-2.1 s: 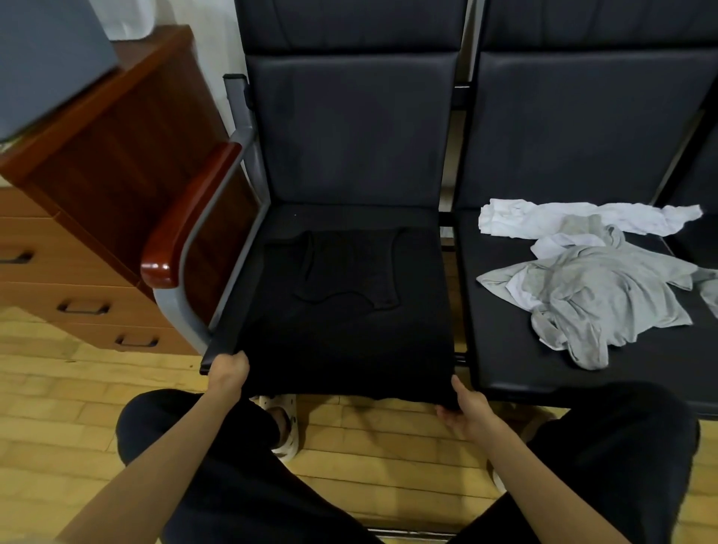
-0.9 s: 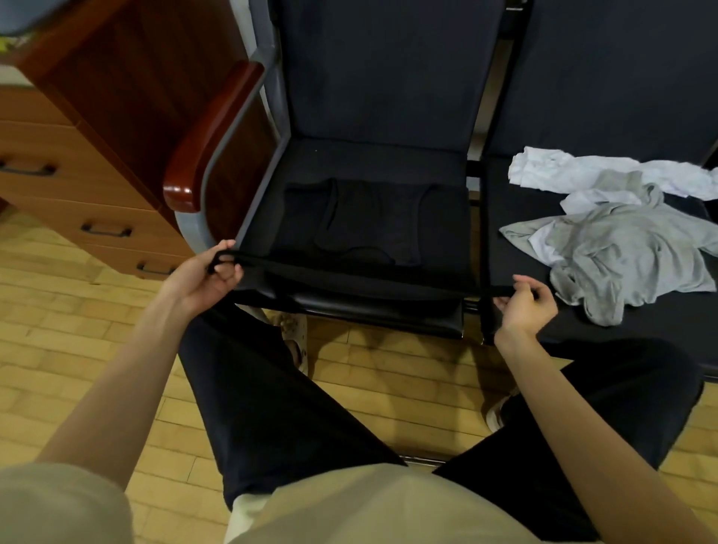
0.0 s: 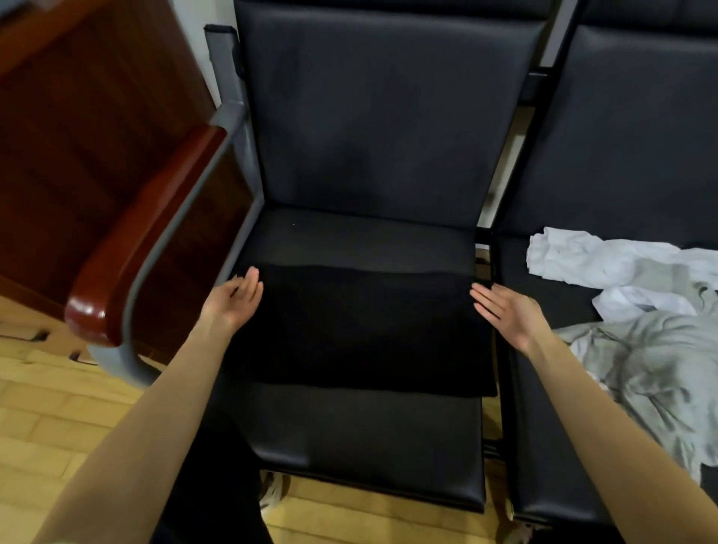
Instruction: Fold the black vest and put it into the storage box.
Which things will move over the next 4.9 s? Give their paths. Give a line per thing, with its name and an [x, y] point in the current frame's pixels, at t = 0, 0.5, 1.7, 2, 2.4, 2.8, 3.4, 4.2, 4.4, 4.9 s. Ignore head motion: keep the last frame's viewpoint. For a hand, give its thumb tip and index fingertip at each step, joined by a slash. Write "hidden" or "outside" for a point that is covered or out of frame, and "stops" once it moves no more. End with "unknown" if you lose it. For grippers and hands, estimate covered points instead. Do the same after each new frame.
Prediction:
black vest: [361, 331] [359, 326] [375, 390] [374, 395] [361, 396] [343, 363] [345, 355] [356, 423] [353, 399] [340, 375]
left hand: [245, 284]/[248, 272] [423, 379]/[429, 361] [370, 524]/[410, 497] [390, 511]/[416, 495] [377, 466]/[380, 481] [319, 408]/[320, 403] [377, 445]/[364, 405] [322, 443]/[328, 446] [289, 378]/[290, 376] [288, 365]/[261, 379]
right hand: [490, 291]/[486, 285] [451, 292]/[456, 274] [494, 448]/[496, 437] [496, 446]/[502, 426] [491, 400]/[485, 383] [408, 343]/[402, 335] [425, 399]/[388, 369] [429, 421]/[431, 423] [397, 353]/[401, 343] [373, 330]/[402, 328]

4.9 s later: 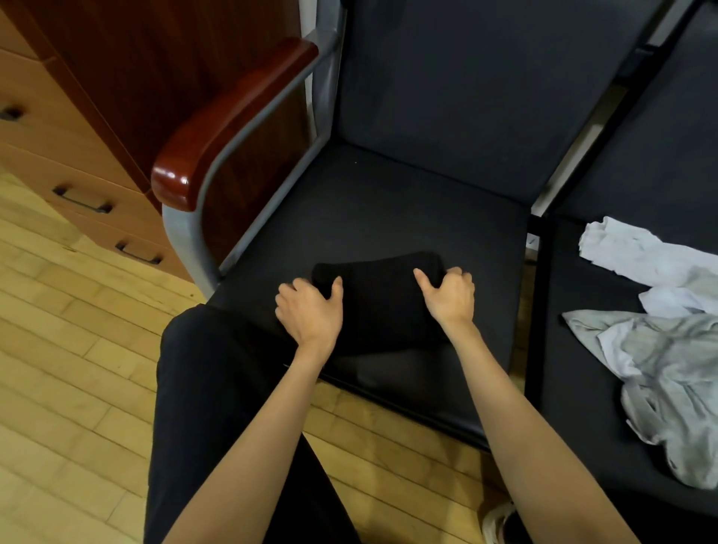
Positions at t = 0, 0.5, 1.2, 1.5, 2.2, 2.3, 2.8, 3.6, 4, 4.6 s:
black vest: [379, 303] [402, 343] [418, 338] [424, 249] hidden hidden hidden outside outside outside
left hand: [335, 277]/[306, 287] [352, 302]/[337, 295] [353, 279]/[354, 301] [348, 174]/[348, 200] unknown
right hand: [419, 268]/[445, 277] [460, 318]/[478, 318] [501, 304]/[491, 317] [524, 207]/[506, 229] unknown

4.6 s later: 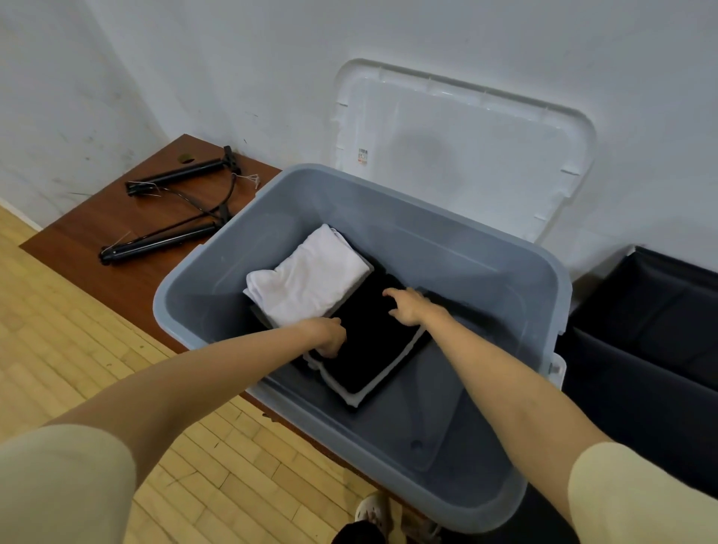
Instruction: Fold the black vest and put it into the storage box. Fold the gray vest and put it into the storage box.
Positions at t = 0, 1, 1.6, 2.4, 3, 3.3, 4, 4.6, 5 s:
black vest: [370, 337] [388, 335] [388, 335] hidden hidden hidden hidden hidden hidden
left hand: [334, 348]/[336, 340] [665, 514]/[678, 478] outside outside outside outside outside outside outside
right hand: [392, 312]/[387, 292] outside outside outside outside outside outside outside outside

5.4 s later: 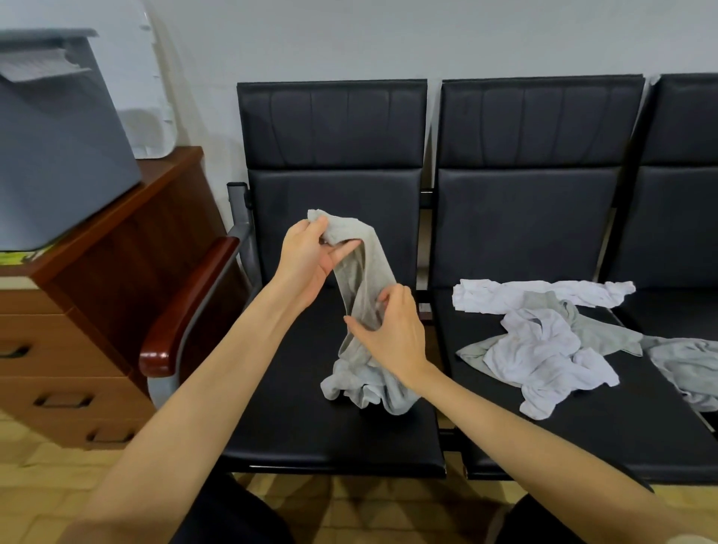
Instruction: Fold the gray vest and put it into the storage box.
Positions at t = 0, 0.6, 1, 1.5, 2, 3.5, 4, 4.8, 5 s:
gray vest: [366, 314] [367, 345] [369, 331] [374, 320] [377, 316] [354, 340] [353, 349] [349, 378] [349, 378]
left hand: [327, 221]/[340, 222] [301, 240]/[303, 252] [282, 247]/[275, 249] [294, 253]/[298, 240] [292, 223]/[292, 223] [294, 179]/[289, 189] [303, 261]/[299, 263] [296, 305]/[294, 301] [290, 341]/[282, 344]
right hand: [349, 317]/[379, 305] [400, 335]/[396, 338] [422, 264]/[405, 262] [443, 245]/[437, 221] [461, 217]/[462, 216] [421, 192]/[419, 191] [388, 265]/[390, 266] [393, 300]/[396, 296] [408, 333]/[417, 333]

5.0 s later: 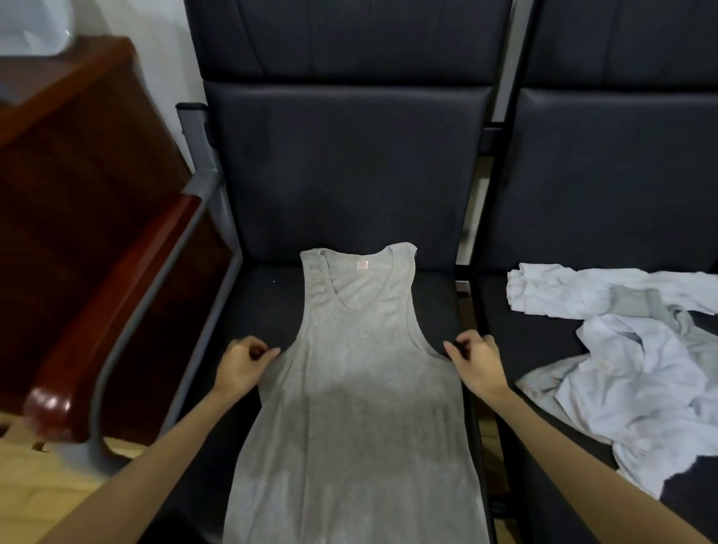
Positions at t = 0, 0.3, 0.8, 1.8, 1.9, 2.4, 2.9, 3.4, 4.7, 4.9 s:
gray vest: [359, 398] [358, 407] [352, 414] [353, 433] [352, 431] [354, 425] [354, 425] [354, 383] [355, 461] [357, 459]
left hand: [279, 352]/[268, 356] [260, 368]/[252, 372] [239, 341]/[229, 341] [188, 499]/[190, 513] [182, 494]/[181, 507] [198, 503]/[179, 496] [258, 323]/[250, 308] [314, 254]/[308, 240] [284, 462]/[283, 462] [274, 477]/[283, 469]
right hand: [445, 346]/[457, 344] [450, 367]/[462, 376] [451, 342]/[467, 344] [502, 512]/[505, 531] [503, 512]/[508, 526] [456, 507]/[461, 458] [426, 353]/[429, 316] [409, 260]/[404, 246] [428, 460]/[427, 457] [427, 472]/[424, 474]

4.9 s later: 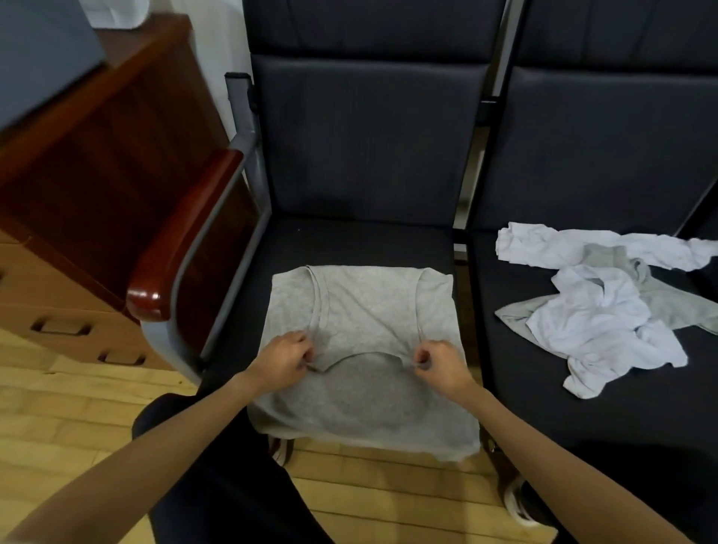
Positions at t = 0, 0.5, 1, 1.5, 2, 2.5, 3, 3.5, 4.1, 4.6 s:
gray vest: [365, 359] [364, 357] [359, 345] [360, 340] [360, 340] [361, 347] [361, 342] [358, 301] [361, 302] [365, 307]
left hand: [301, 365]/[307, 361] [277, 286]/[262, 276] [276, 248]/[272, 250] [282, 298]/[260, 293] [267, 393]/[243, 398] [240, 391]/[230, 405] [232, 360]/[235, 354] [247, 264]/[250, 257] [284, 253]/[272, 241] [351, 257]/[350, 256]
right hand: [418, 367]/[416, 368] [443, 285]/[453, 271] [442, 254]/[447, 255] [441, 315]/[456, 312] [447, 420]/[463, 436] [478, 431]/[485, 441] [504, 375]/[496, 367] [457, 261]/[456, 258] [426, 268]/[436, 240] [411, 259]/[414, 246]

